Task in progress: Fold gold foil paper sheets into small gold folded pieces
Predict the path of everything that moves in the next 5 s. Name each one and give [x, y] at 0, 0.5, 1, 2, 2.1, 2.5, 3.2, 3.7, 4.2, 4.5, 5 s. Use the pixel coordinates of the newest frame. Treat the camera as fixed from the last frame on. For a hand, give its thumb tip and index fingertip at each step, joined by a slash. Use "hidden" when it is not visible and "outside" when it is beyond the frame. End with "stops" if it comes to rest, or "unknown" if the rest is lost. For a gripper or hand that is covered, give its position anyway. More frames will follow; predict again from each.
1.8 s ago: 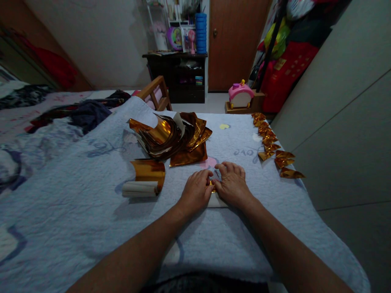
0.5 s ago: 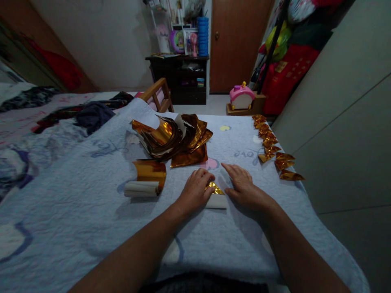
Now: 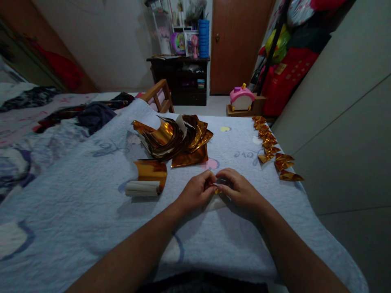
gold foil paper piece with white backing: [216, 197] [215, 198] [215, 196] [212, 184] [211, 184] [210, 184] [209, 180] stops
left hand: [216, 188]/[214, 187] [216, 182]/[212, 190] [215, 177]/[215, 179] [208, 178]/[213, 174] [208, 178]/[212, 174] [207, 177]/[210, 174] [206, 181]/[210, 175] [206, 183]/[210, 178] [208, 186]/[211, 180] stops
right hand: [219, 185]/[215, 182] [218, 184]/[220, 189] [218, 183]/[218, 188] [226, 186]/[216, 177] [223, 188]/[213, 180] [212, 197]/[206, 183] [211, 189]/[207, 191] [210, 184]/[212, 186] stops

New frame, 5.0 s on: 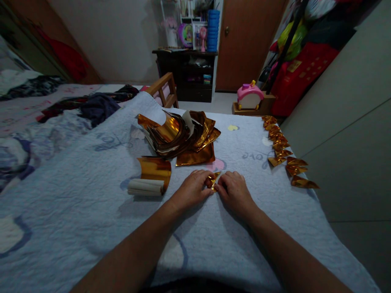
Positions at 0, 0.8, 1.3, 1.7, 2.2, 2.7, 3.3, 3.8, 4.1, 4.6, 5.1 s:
left hand: [213, 190]/[217, 181] [213, 190]/[216, 183] [213, 189]/[211, 186] [215, 189]/[212, 190] [214, 189]/[212, 190] [213, 189]/[213, 172] [214, 189]/[220, 176] [215, 190]/[223, 178] stops
right hand: [217, 184]/[219, 188] [217, 184]/[219, 187] [217, 183]/[218, 186] [217, 185]/[218, 187] [224, 185]/[220, 169] [231, 180]/[230, 174] [227, 177]/[229, 177] [228, 179]/[227, 177] [226, 181]/[224, 180] [224, 183]/[219, 183] [224, 183]/[219, 184]

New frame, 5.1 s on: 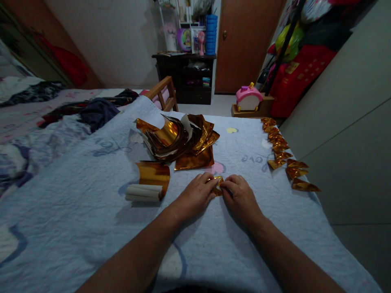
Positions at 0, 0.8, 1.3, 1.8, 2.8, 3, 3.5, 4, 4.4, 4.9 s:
right hand: [223, 187]/[218, 188] [225, 187]/[218, 187] [227, 183]/[222, 182] [226, 185]/[220, 181] [224, 184]/[218, 178] [222, 183]/[217, 180] [223, 181]/[218, 181] stops

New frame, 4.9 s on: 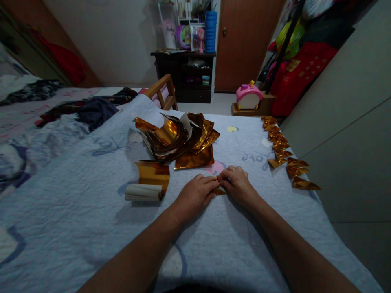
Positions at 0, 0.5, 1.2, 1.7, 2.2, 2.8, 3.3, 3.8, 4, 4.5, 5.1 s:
right hand: [221, 181]/[218, 182] [227, 178]/[224, 179] [225, 185]/[224, 181] [225, 181]/[226, 184] [224, 180]/[224, 183] [223, 184]/[220, 186] [222, 184]/[218, 186] [224, 186]/[218, 189] [225, 184]/[220, 187] [226, 181]/[220, 184] [224, 182]/[220, 183]

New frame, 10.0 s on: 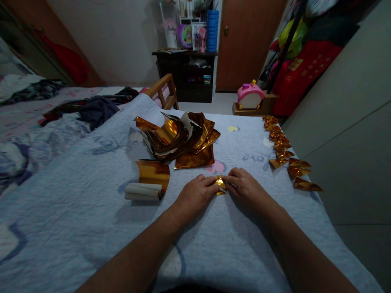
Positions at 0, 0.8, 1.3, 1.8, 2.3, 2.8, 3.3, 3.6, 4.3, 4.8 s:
left hand: [220, 194]/[227, 187] [220, 195]/[227, 187] [220, 194]/[225, 186] [219, 194]/[224, 187] [219, 194]/[224, 187] [219, 194]/[224, 186] [219, 193]/[224, 187] [218, 192]/[223, 186] [215, 186]/[217, 187] [214, 185]/[216, 187]
right hand: [226, 184]/[220, 184] [223, 187]/[221, 186] [231, 197]/[224, 193] [232, 203]/[225, 198] [232, 197]/[222, 192] [229, 190]/[217, 181] [229, 184]/[221, 185] [231, 186]/[224, 181] [229, 188]/[218, 186] [225, 189]/[218, 190]

